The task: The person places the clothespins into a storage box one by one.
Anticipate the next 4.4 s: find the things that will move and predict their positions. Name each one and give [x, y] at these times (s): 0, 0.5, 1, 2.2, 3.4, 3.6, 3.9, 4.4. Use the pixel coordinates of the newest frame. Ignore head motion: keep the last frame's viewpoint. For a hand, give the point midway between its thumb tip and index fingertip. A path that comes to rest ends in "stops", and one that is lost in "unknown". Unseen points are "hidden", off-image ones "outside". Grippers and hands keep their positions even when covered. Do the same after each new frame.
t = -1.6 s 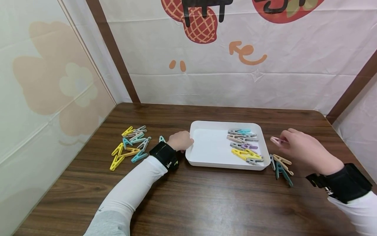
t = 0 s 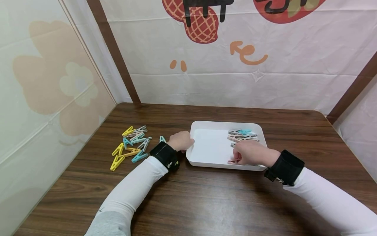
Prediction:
pale orange clothespin: [284, 164] [284, 164] [284, 164] [284, 163] [283, 158] [282, 150] [275, 142] [257, 136]
right hand: [229, 162] [230, 162] [246, 149] [276, 162] [277, 161] [276, 154] [269, 145] [251, 140]

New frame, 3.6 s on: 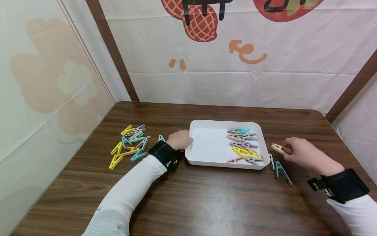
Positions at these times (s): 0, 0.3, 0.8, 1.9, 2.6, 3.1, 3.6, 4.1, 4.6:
pale orange clothespin: [280, 149] [273, 141] [256, 136] [223, 142] [228, 142] stops
right hand: [275, 153] [267, 144] [250, 139] [218, 142] [225, 142] [241, 136] [266, 146] [270, 172] [273, 173]

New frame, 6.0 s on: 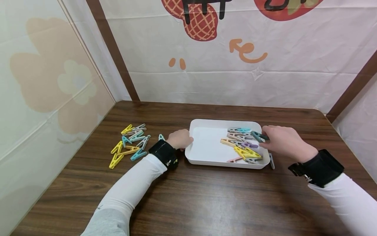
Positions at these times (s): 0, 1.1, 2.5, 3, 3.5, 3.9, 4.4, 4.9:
dark teal clothespin: [259, 136] [224, 145] [230, 154] stops
right hand: [254, 142] [220, 150] [227, 150] [251, 134] [269, 141] [267, 154] [266, 158] [265, 166]

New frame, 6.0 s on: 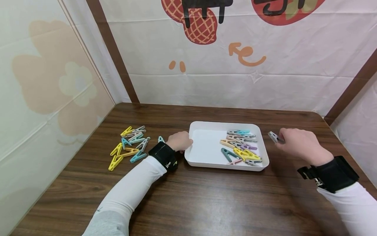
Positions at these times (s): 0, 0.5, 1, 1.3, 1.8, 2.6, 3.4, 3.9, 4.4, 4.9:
gray clothespin: [275, 138] [249, 133] [220, 140] [215, 139] [216, 142] stops
right hand: [271, 144] [244, 136] [217, 143] [212, 143] [213, 142] [229, 132] [252, 140] stops

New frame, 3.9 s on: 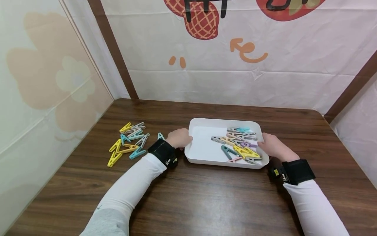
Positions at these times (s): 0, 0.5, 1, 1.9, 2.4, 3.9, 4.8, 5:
mint green clothespin: [160, 136] [160, 136] [161, 137] [163, 139] [164, 137] [204, 129] stops
left hand: [181, 140] [181, 140] [175, 138] [154, 140] [154, 142] [195, 125] stops

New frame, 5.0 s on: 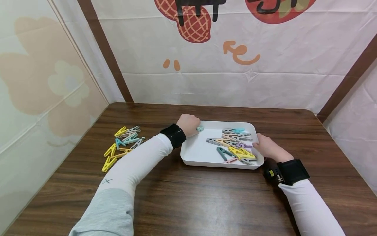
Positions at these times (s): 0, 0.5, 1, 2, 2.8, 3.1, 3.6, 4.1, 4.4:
gray clothespin: [138, 143] [138, 143] [138, 143] [140, 142] [168, 125] [186, 122] [205, 123] [214, 127] [214, 130]
left hand: [189, 128] [161, 116] [130, 139] [128, 149] [158, 129] [176, 125] [194, 125] [202, 127] [203, 127]

